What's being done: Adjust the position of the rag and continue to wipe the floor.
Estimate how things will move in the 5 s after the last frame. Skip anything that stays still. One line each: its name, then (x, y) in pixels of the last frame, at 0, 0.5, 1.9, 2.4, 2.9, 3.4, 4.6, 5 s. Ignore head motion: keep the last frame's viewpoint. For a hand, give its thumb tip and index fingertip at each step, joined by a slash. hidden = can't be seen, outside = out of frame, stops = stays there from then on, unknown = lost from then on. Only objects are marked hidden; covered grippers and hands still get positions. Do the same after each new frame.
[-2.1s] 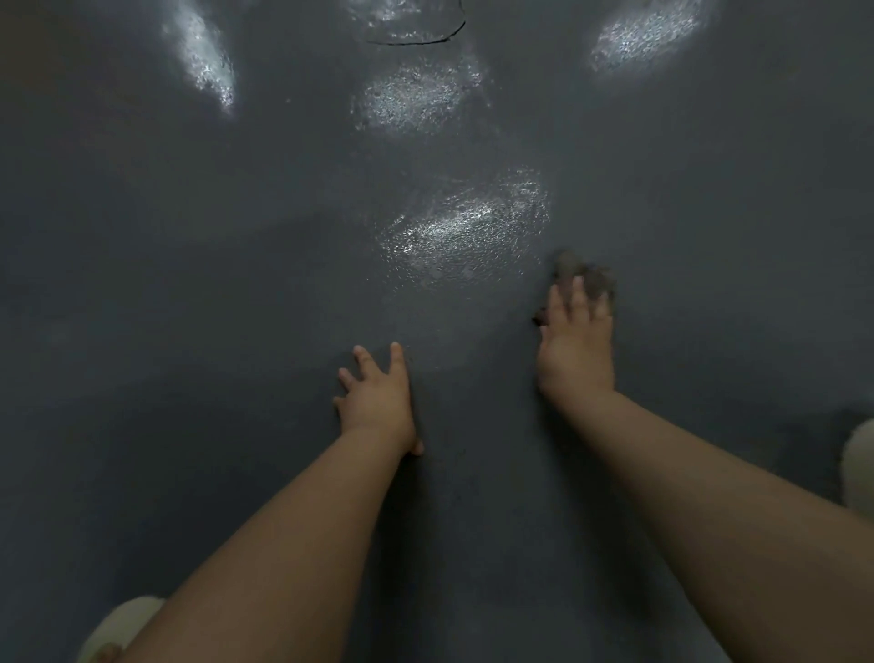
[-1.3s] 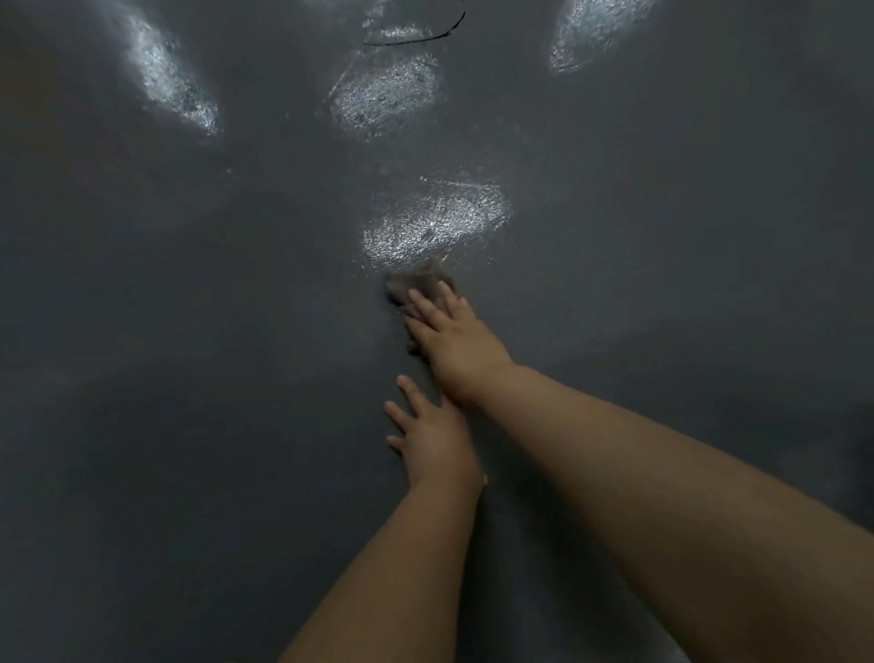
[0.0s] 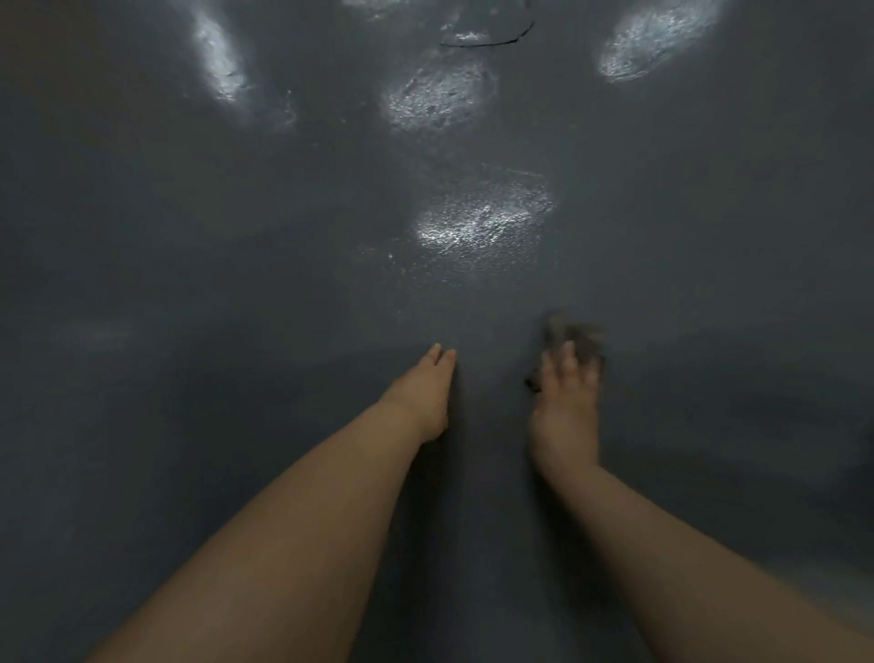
brown rag: (571, 351) (542, 319) (475, 360) (291, 438) (287, 412) (268, 460) (266, 448) (112, 490)
left hand: (448, 418)/(450, 343) (355, 421)/(374, 342) (265, 486)/(267, 401) (229, 504)/(235, 418) (210, 496)/(228, 416) (247, 454)/(224, 436) (307, 496)/(311, 435) (157, 488)/(134, 447)
right hand: (546, 405)/(544, 363) (523, 352)/(529, 307) (458, 391)/(463, 350) (293, 482)/(279, 450) (280, 452)/(276, 415) (287, 448)/(303, 451) (324, 470)/(329, 438) (310, 465)/(319, 423)

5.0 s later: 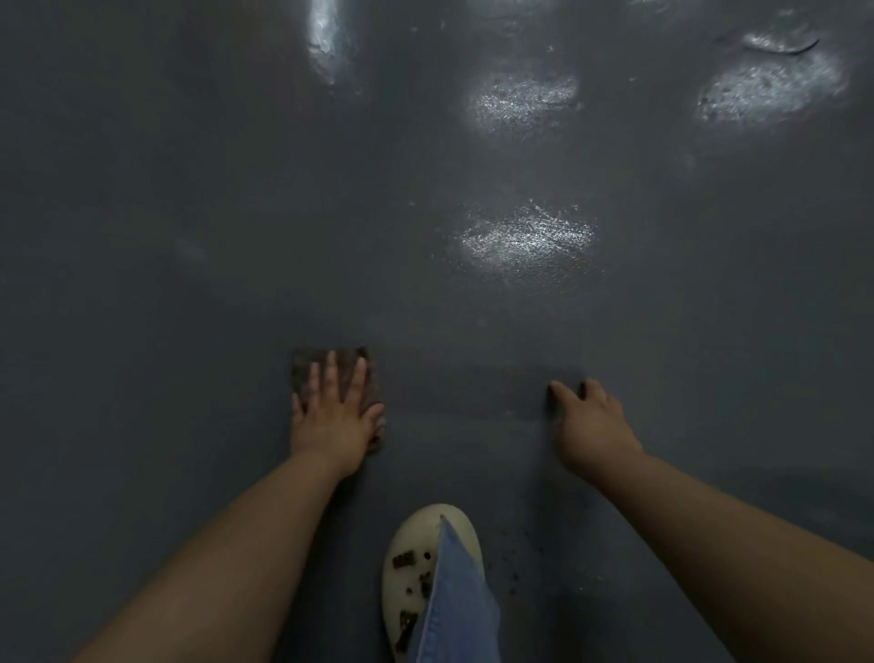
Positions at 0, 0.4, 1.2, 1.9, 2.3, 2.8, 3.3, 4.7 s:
brown rag: (336, 390) (329, 425) (306, 492) (324, 397) (153, 370) (265, 299) (141, 367) (146, 462)
left hand: (378, 400)/(358, 354) (353, 419)/(350, 383) (305, 479)/(317, 423) (384, 416)/(370, 360) (222, 345)/(171, 323) (315, 307)/(304, 263) (201, 332)/(154, 323) (182, 431)/(146, 416)
right hand: (559, 414)/(555, 377) (551, 424)/(537, 403) (533, 430)/(510, 395) (396, 393)/(406, 349) (381, 406)/(391, 356) (369, 401)/(391, 354) (387, 394)/(399, 353) (407, 432)/(428, 393)

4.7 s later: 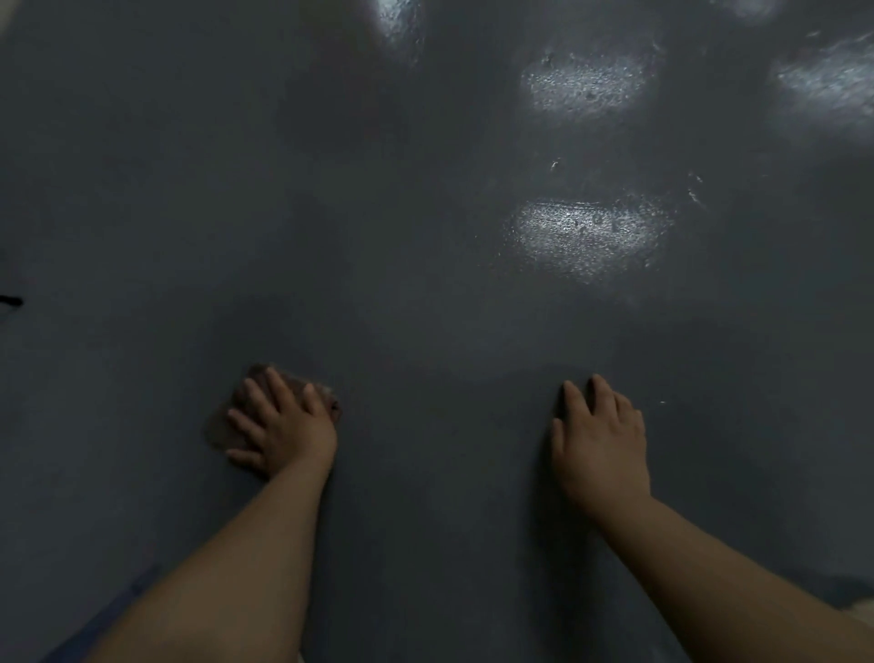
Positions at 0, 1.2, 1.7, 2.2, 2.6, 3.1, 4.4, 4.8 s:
brown rag: (270, 414) (372, 502) (429, 434) (442, 536) (359, 462) (321, 620) (647, 404) (537, 411)
left hand: (306, 387)/(269, 368) (437, 463)/(379, 454) (487, 448)/(458, 389) (520, 551)/(466, 509) (416, 467)/(374, 412) (379, 574)/(316, 569) (531, 588)/(478, 473) (523, 579)/(465, 476)
right hand: (553, 411)/(569, 372) (567, 460)/(574, 412) (603, 481)/(606, 432) (561, 512)/(607, 433) (546, 542)/(607, 434) (578, 540)/(600, 468) (608, 421)/(620, 366) (498, 440)/(487, 385)

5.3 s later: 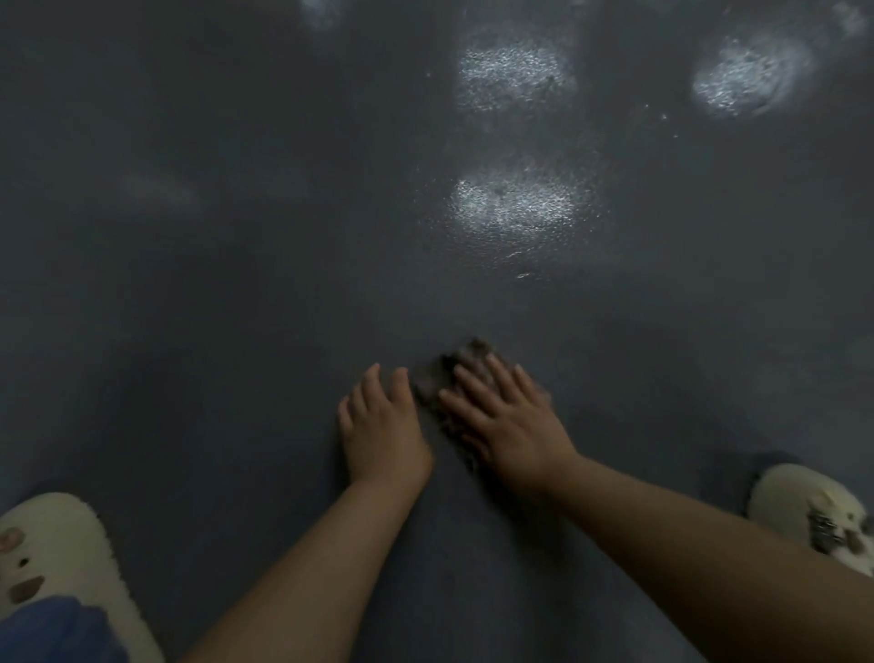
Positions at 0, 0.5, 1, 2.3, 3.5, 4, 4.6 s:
brown rag: (472, 394) (566, 310) (520, 419) (736, 341) (726, 409) (690, 405) (841, 307)
left hand: (420, 421)/(394, 356) (467, 467)/(427, 369) (464, 469)/(428, 369) (611, 469)/(615, 384) (716, 497)/(692, 387) (668, 426)/(621, 364) (703, 402)/(672, 368)
right hand: (463, 432)/(450, 402) (525, 334)/(533, 290) (540, 458)/(513, 422) (690, 382)/(692, 326) (751, 418)/(726, 366) (676, 451)/(642, 419) (808, 322)/(808, 281)

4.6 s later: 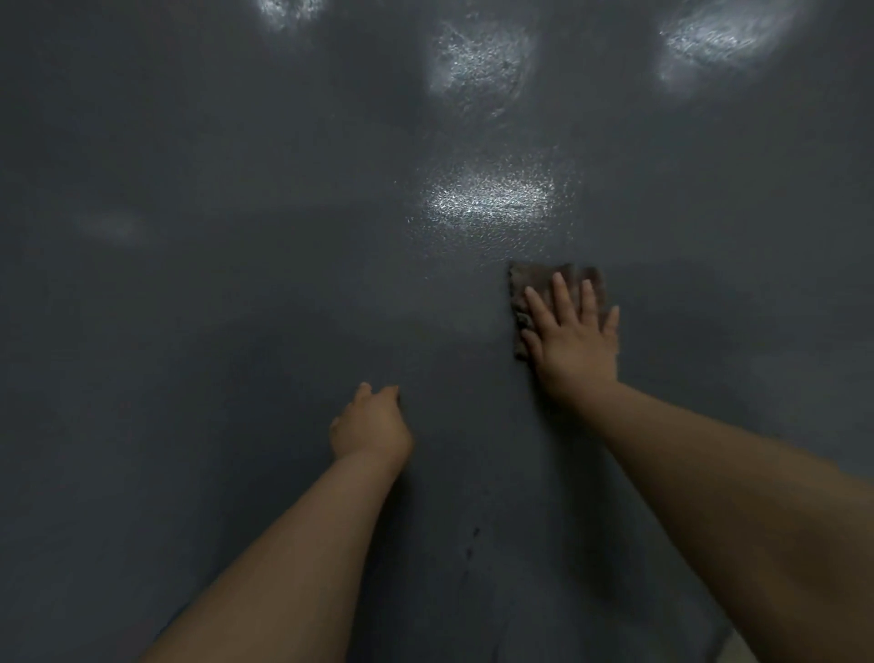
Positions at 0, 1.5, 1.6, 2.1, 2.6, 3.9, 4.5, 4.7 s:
brown rag: (557, 308) (649, 325) (665, 327) (594, 384) (681, 337) outside outside (869, 412)
left hand: (397, 417)/(391, 384) (526, 430)/(502, 342) (536, 427)/(517, 336) (528, 419)/(528, 331) (534, 430)/(527, 331) (642, 439)/(648, 344) stops
right hand: (525, 325)/(531, 283) (624, 340)/(623, 305) (623, 336)/(636, 296) (578, 424)/(564, 388) (637, 349)/(650, 303) (822, 340)/(853, 311) (860, 364)/outside (806, 399)/(827, 374)

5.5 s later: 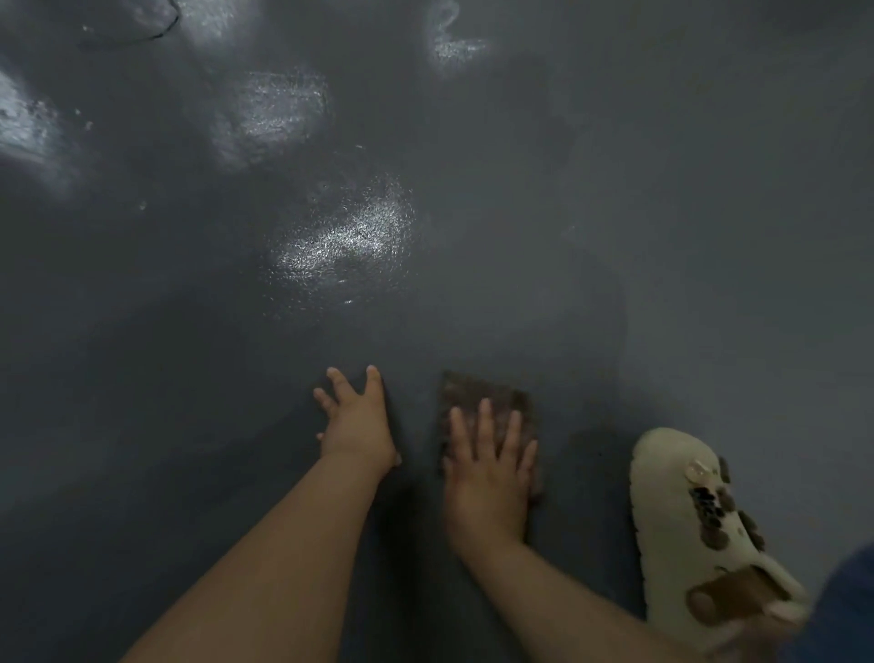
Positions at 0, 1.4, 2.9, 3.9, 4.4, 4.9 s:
brown rag: (488, 427) (477, 393) (456, 421) (645, 469) (679, 460) (494, 519)
left hand: (398, 454)/(367, 359) (322, 551)/(270, 457) (419, 571)/(400, 472) (436, 586)/(410, 464) (438, 585)/(409, 462) (436, 588)/(406, 470)
right hand: (448, 462)/(458, 421) (440, 411)/(451, 363) (442, 447)/(429, 396) (596, 478)/(619, 438) (637, 471)/(658, 429) (490, 580)/(472, 528)

